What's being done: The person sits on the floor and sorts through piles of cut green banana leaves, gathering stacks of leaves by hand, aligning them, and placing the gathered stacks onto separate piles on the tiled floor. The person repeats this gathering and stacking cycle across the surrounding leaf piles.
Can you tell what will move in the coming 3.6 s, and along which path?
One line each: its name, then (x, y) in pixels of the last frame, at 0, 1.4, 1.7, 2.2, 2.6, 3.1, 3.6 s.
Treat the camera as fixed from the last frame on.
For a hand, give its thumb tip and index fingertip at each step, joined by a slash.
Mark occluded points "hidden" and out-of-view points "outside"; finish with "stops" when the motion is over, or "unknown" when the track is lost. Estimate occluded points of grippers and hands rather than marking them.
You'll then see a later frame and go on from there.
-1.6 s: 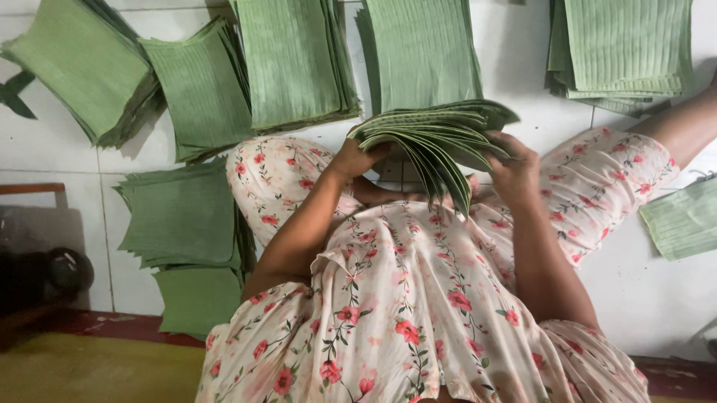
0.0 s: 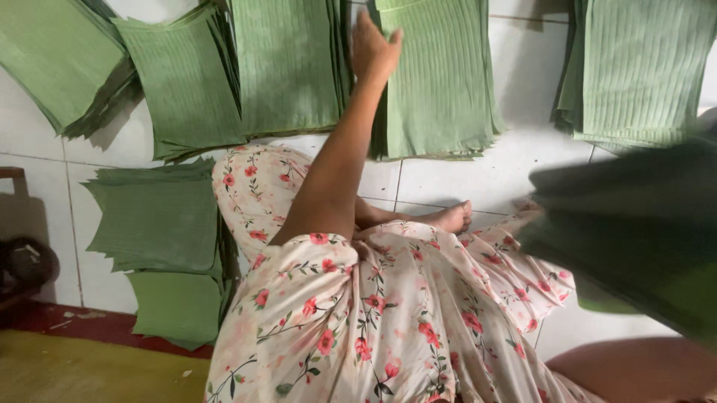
stack of cut banana leaves: (633, 235) (301, 59) (306, 64) (275, 62) stops
stack of pale ribbed banana leaves: (644, 67) (644, 67) (644, 67) (644, 67) (653, 77) (678, 72) (527, 114)
left hand: (408, 17)/outside (251, 5)/outside (250, 18)/(229, 3) (384, 73)/(373, 41) (411, 124)/(408, 96) (425, 131)/(424, 110) (479, 107)/(513, 133)
right hand: (656, 253)/(693, 237) (345, 101)/(348, 78) (395, 123)/(391, 108) (552, 90)/(621, 64) (591, 76)/(615, 66) (613, 74)/(633, 66) (593, 197)/(601, 186)

